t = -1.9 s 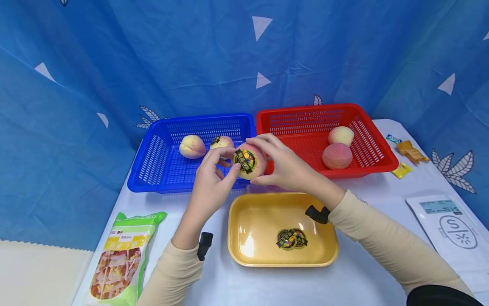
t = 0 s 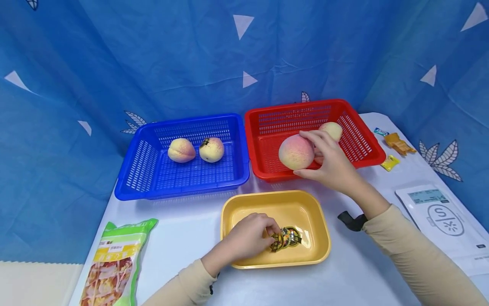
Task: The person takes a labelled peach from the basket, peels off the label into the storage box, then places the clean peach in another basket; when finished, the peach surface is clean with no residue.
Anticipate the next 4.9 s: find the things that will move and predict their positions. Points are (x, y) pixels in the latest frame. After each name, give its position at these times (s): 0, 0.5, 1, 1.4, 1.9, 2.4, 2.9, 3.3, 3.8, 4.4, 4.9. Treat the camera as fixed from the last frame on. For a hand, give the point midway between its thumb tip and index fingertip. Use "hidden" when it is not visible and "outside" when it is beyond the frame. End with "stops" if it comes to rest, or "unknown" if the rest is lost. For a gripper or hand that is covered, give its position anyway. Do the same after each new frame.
pink peach: (296, 152) (317, 141) (347, 130) (350, 130) (311, 127) (302, 135) (303, 138) (298, 146) stops
left hand: (276, 241) (270, 206) (254, 170) (259, 167) unknown
right hand: (298, 153) (320, 141) (353, 128) (355, 128) (315, 124) (304, 132) (304, 134) (285, 125) (237, 134) (205, 145) (205, 141)

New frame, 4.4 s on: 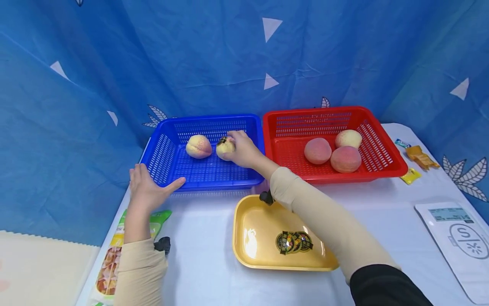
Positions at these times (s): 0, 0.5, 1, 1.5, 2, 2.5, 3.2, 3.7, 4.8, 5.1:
speckled yellow-pink peach: (227, 149) (226, 149) (224, 150) (222, 152) (219, 150) (230, 143) (256, 158) (263, 162) (268, 165) (273, 163)
black and gold fruit label: (222, 141) (223, 140) (218, 145) (216, 149) (212, 147) (222, 140) (250, 157) (256, 163) (261, 169) (266, 173)
right hand: (223, 143) (223, 140) (222, 148) (220, 151) (215, 147) (228, 142) (256, 158) (262, 163) (268, 168) (273, 166)

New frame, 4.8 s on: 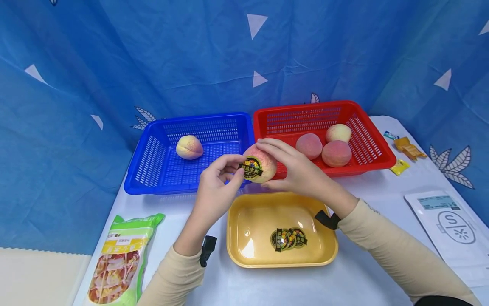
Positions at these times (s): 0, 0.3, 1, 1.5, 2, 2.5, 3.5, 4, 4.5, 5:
speckled yellow-pink peach: (259, 163) (264, 162) (297, 155) (312, 152) (334, 136) (302, 148) (292, 158) stops
black and gold fruit label: (251, 168) (257, 172) (278, 233) (283, 241) stops
left hand: (245, 167) (250, 170) (276, 231) (278, 243) (273, 188) (269, 167) (267, 168) (210, 164) (158, 172) (154, 175)
right hand: (259, 166) (264, 164) (300, 156) (316, 153) (336, 135) (302, 147) (290, 157) (282, 147) (233, 145) (189, 147)

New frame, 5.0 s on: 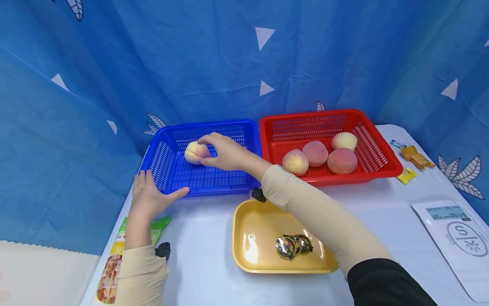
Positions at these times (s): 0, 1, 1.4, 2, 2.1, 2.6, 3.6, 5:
creased yellow-pink peach: (196, 153) (197, 153) (197, 155) (201, 165) (200, 166) (202, 164) (250, 153) (268, 166)
black and gold fruit label: hidden hidden hidden (194, 162) (193, 164) (195, 165) (247, 154) (265, 173)
right hand: (198, 152) (195, 150) (195, 154) (196, 162) (196, 164) (196, 164) (247, 153) (268, 168)

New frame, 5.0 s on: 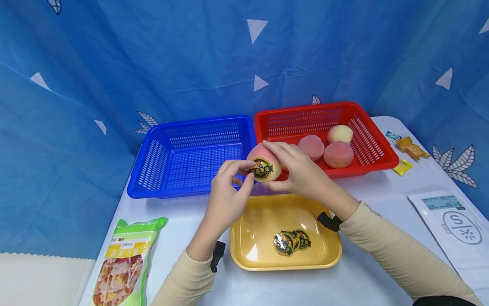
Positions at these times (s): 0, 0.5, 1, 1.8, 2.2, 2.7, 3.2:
creased yellow-pink peach: (264, 162) (267, 164) (286, 159) (306, 155) (315, 147) (308, 132) (281, 130)
black and gold fruit label: (261, 169) (265, 173) (275, 200) (279, 242) (282, 238) stops
left hand: (254, 171) (257, 173) (270, 202) (277, 243) (276, 240) (278, 203) (272, 169)
right hand: (264, 164) (267, 165) (285, 160) (308, 155) (317, 146) (309, 129) (282, 126)

